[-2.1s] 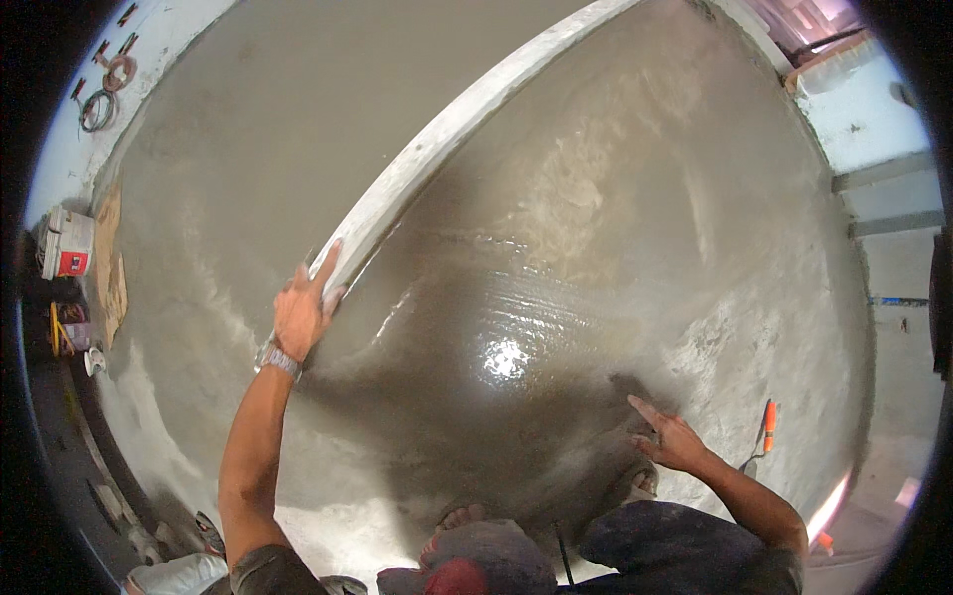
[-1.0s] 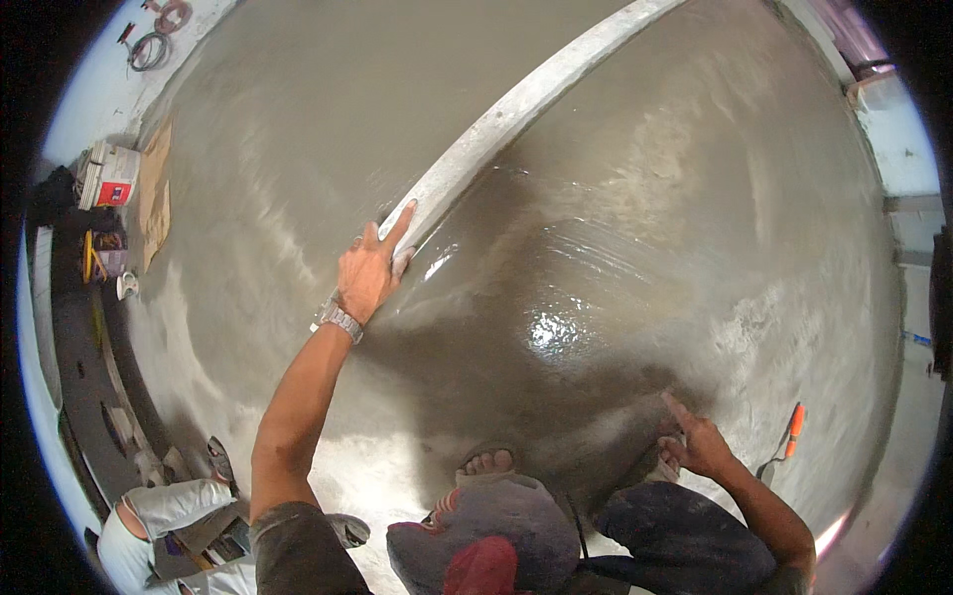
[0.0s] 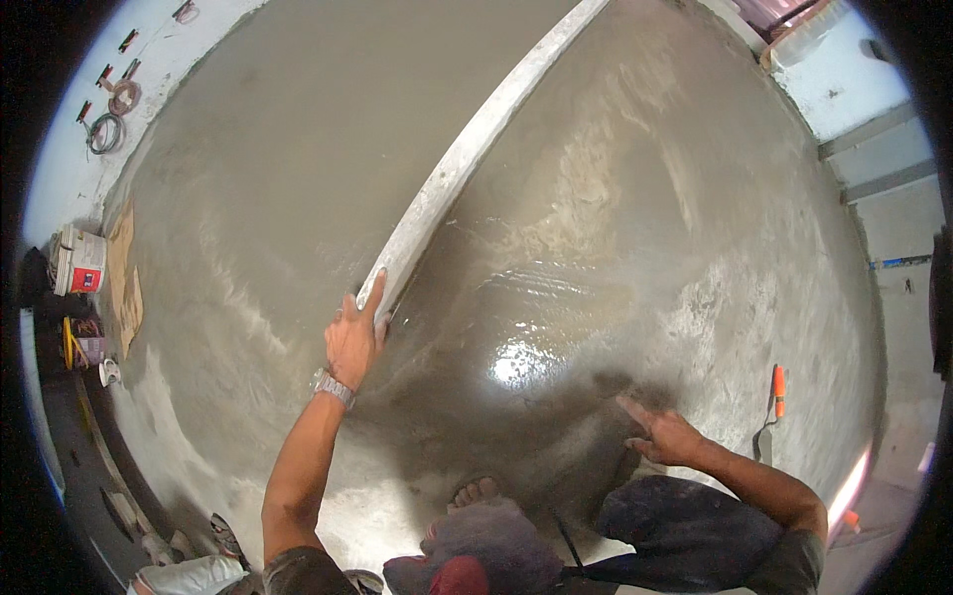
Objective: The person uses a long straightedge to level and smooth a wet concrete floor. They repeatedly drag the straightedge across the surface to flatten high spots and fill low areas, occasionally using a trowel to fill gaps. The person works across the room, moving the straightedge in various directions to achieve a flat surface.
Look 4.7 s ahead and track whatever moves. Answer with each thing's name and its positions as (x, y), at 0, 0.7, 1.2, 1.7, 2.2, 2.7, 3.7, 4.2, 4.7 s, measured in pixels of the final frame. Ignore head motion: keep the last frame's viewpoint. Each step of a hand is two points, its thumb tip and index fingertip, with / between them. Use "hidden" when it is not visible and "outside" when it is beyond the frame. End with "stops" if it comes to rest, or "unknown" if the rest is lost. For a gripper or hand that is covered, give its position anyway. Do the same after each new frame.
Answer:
long aluminum straightedge: (465, 155) (468, 162) (479, 155) (465, 194) (489, 182) (533, 157) (532, 191) stops
left hand: (384, 316)/(383, 270) (406, 301)/(404, 254) (410, 310)/(407, 262) (417, 328)/(413, 282) (437, 342)/(432, 295) (444, 343)/(435, 294) (734, 578)/(706, 550) (644, 419)/(630, 395) (636, 430)/(607, 403)
right hand: (629, 446)/(622, 396) (619, 452)/(610, 403) (621, 456)/(612, 406) (618, 455)/(608, 401) (651, 418)/(645, 363) (656, 267)/(649, 221) (691, 230)/(652, 196) unknown

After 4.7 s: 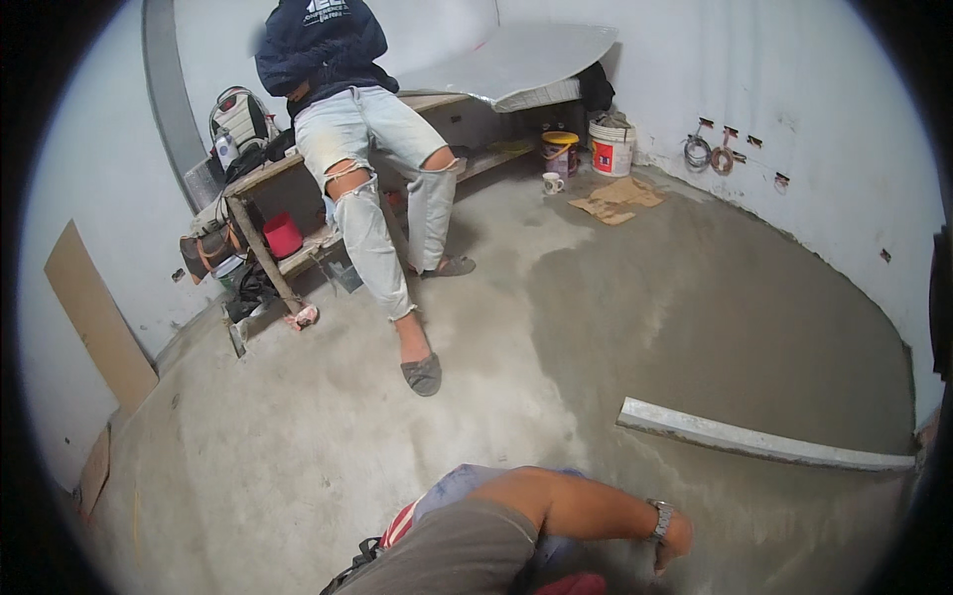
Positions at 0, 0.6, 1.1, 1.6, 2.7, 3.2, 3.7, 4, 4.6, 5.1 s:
left hand: (649, 573)/(663, 548) (660, 583)/(674, 561) (651, 592)/(671, 576) (639, 592)/(662, 573) (647, 577)/(662, 559) (638, 578)/(654, 559) (729, 551)/(704, 542) (723, 406)/(725, 433) (742, 468)/(719, 505) (740, 410)/(737, 434)

